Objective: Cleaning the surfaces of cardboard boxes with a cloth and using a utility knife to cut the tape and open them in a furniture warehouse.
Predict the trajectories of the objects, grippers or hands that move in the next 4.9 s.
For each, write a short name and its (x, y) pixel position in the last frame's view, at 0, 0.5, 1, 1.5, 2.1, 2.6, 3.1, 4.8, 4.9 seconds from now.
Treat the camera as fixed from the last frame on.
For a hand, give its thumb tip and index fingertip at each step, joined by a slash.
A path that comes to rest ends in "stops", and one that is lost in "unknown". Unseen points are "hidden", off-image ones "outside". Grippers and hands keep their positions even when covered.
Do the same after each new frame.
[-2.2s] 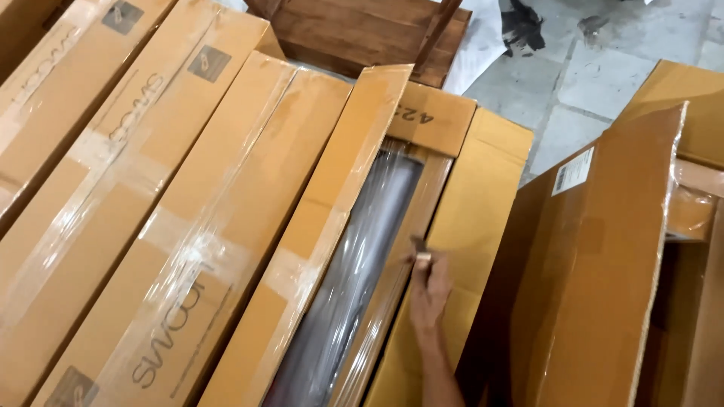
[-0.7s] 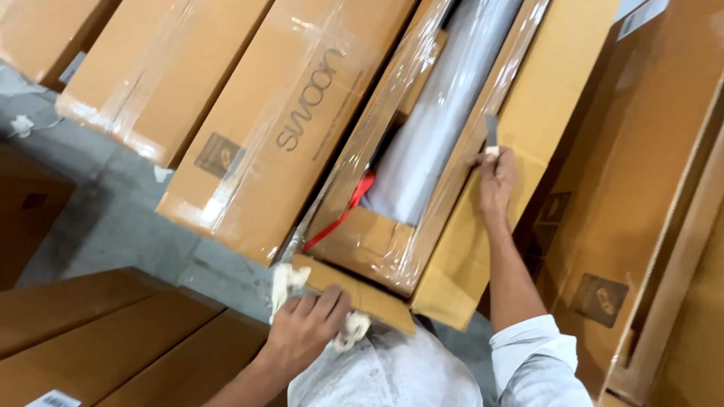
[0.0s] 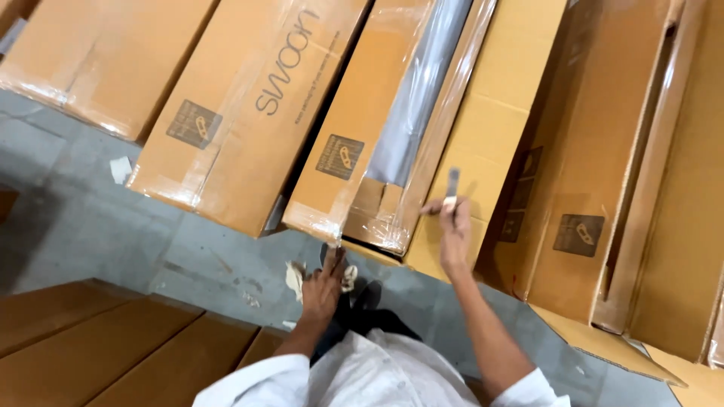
long cardboard box with wrapped item and red ribbon: (413, 96) (424, 122) (422, 115) (415, 95) (405, 89) (421, 82) (439, 74) (425, 61) (437, 45)
knife blade with taped handle: (451, 190) (432, 271) (459, 284) (402, 238) (388, 173) (493, 148) (608, 187) hidden hidden
off-white cloth rag: (317, 280) (336, 340) (324, 259) (246, 232) (248, 230) (281, 225) (323, 220) hidden hidden
left hand: (336, 276)/(343, 252) (333, 333)/(346, 300) (331, 241)/(328, 206) (262, 195)/(254, 203) (258, 202)/(250, 210) unknown
right hand: (449, 202)/(441, 204) (437, 284)/(426, 281) (456, 301)/(447, 293) (410, 251)/(407, 245) (404, 194)/(404, 185) (495, 168)/(498, 169) (595, 220)/(594, 211) (459, 164)/(473, 180) (447, 155)/(455, 173)

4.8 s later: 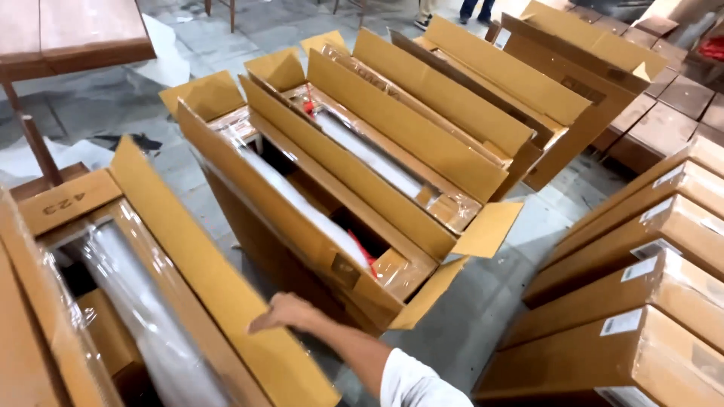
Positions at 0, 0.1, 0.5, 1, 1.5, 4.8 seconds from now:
long cardboard box with wrapped item and red ribbon: (141, 328) (137, 313) (163, 356) (189, 381) (206, 354) (178, 276)
right hand: (251, 333)/(278, 320) (239, 340)/(265, 332) (260, 336)/(266, 331) (306, 372)/(324, 362) (287, 355)/(297, 347) (131, 178)/(129, 145)

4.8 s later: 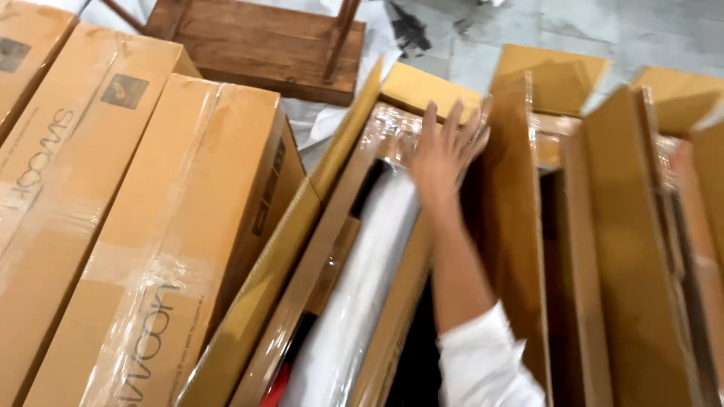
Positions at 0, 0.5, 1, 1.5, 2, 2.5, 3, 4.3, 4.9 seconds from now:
long cardboard box with wrapped item and red ribbon: (356, 283) (327, 359) (327, 380) (310, 317) (307, 322) (317, 325) (309, 343) (315, 332) (311, 353)
right hand: (403, 140)/(434, 105) outside outside outside outside outside outside (360, 394)/(397, 368) outside

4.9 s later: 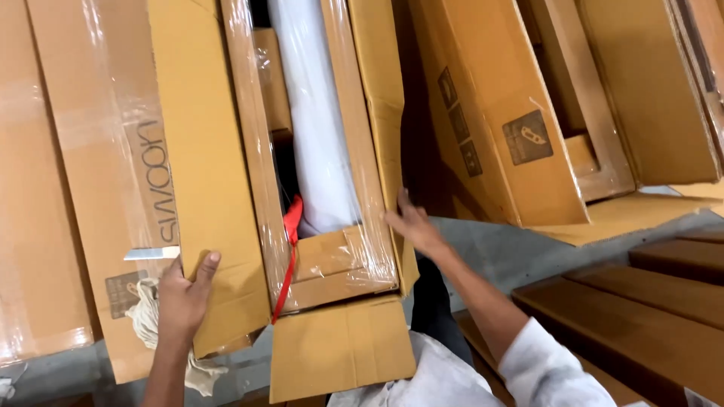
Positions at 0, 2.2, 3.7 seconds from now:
long cardboard box with wrapped item and red ribbon: (305, 124) (355, 101) (354, 92)
right hand: (385, 215)/(405, 186) (488, 246)/(490, 241) (479, 254)/(495, 245)

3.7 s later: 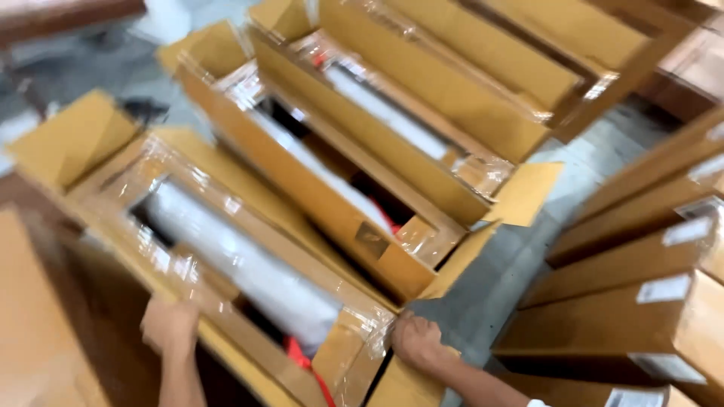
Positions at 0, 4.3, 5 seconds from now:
long cardboard box with wrapped item and red ribbon: (232, 266) (247, 260) (233, 262)
left hand: (198, 298)/(174, 296) (194, 274)/(156, 265) unknown
right hand: (400, 337)/(409, 322) (402, 346)/(400, 321) (395, 332)/(387, 321)

